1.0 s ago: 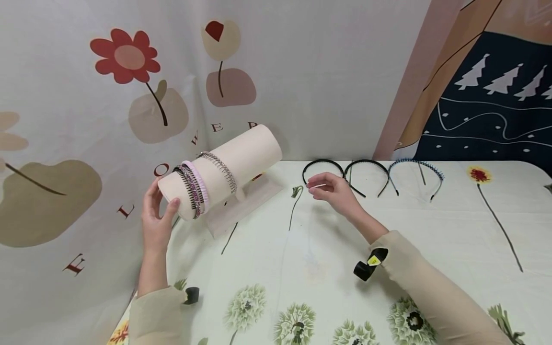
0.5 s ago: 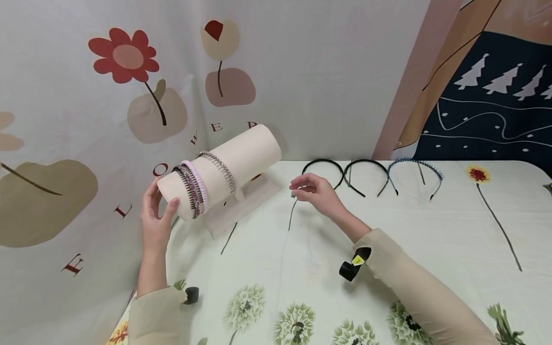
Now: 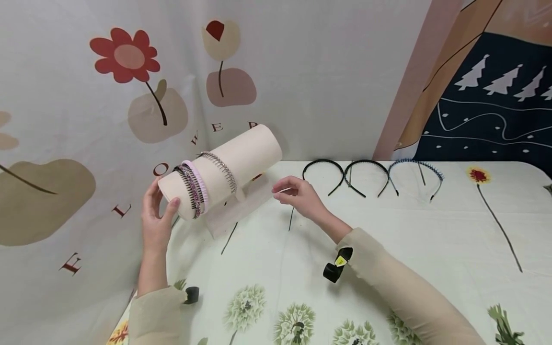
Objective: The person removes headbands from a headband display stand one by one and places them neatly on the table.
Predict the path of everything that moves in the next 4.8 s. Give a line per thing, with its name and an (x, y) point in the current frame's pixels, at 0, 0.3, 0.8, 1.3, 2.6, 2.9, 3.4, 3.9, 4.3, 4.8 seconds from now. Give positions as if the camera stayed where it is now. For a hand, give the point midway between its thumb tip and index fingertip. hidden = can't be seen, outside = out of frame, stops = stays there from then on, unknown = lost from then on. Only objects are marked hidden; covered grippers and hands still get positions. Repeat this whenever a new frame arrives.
pink toothed headband: (221, 166) (221, 166) (221, 166) (221, 166) (223, 164) (225, 163) (228, 164) (233, 158) (257, 140) (276, 129)
right hand: (267, 192) (259, 191) (249, 187) (239, 186) (229, 184) (234, 185) (234, 186) (243, 180) (259, 163) (277, 149)

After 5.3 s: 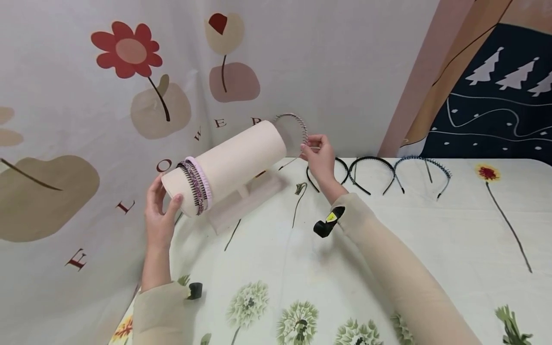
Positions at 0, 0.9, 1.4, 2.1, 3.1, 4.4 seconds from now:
pink toothed headband: (295, 117) (307, 129) (311, 133) (321, 140) (341, 150) (380, 149)
right hand: (297, 141) (320, 150) (328, 154) (339, 159) (361, 165) (399, 166)

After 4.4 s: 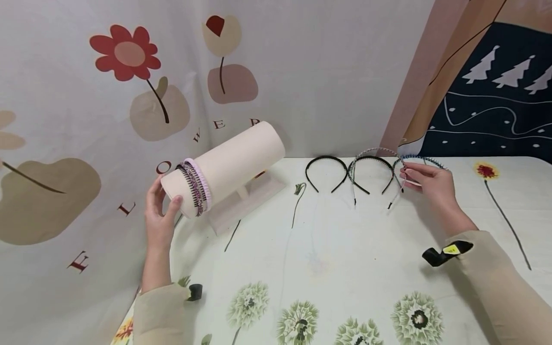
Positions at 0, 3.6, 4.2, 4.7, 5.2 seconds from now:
pink toothed headband: (378, 149) hidden hidden (479, 162) (479, 161)

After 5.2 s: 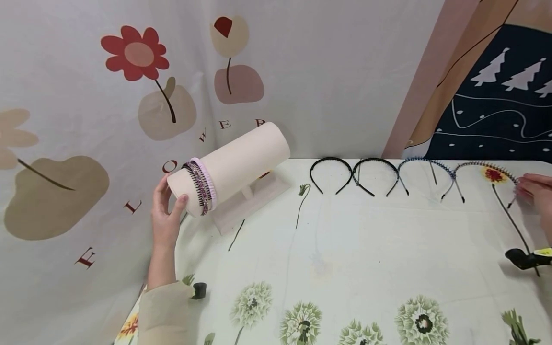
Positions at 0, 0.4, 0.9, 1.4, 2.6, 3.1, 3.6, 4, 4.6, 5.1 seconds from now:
right hand: (519, 175) (511, 175) (495, 176) (480, 177) (442, 175) (423, 174) (404, 175) (386, 177) (345, 178) (304, 176)

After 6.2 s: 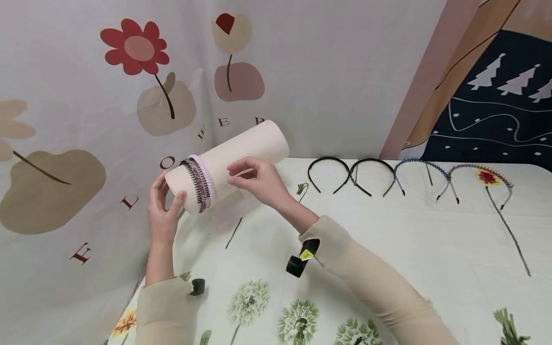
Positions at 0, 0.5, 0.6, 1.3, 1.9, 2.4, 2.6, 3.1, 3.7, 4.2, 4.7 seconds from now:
lilac toothed headband: (207, 173) (207, 173) (206, 173) (206, 170) (218, 164) (231, 159) (239, 155) (247, 151) (252, 146) (253, 151) (256, 153)
right hand: (221, 175) (205, 176) (202, 176) (202, 178) (222, 180) (238, 178) (245, 176) (256, 173) (264, 169) (264, 176) (267, 179)

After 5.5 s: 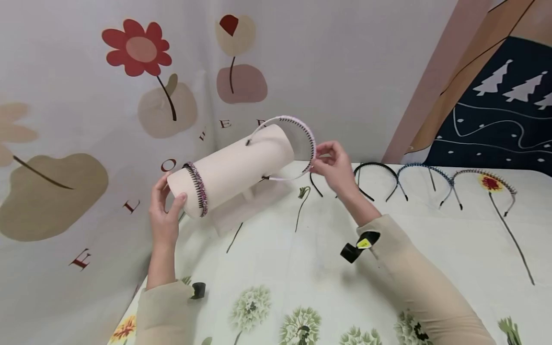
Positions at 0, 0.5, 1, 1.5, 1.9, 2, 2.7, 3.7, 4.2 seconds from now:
lilac toothed headband: (298, 122) (322, 147) (330, 176) (332, 189) (333, 194) stops
right hand: (306, 156) (337, 166) (342, 186) (343, 196) (343, 199) (343, 200) (342, 201) (342, 198) (344, 196)

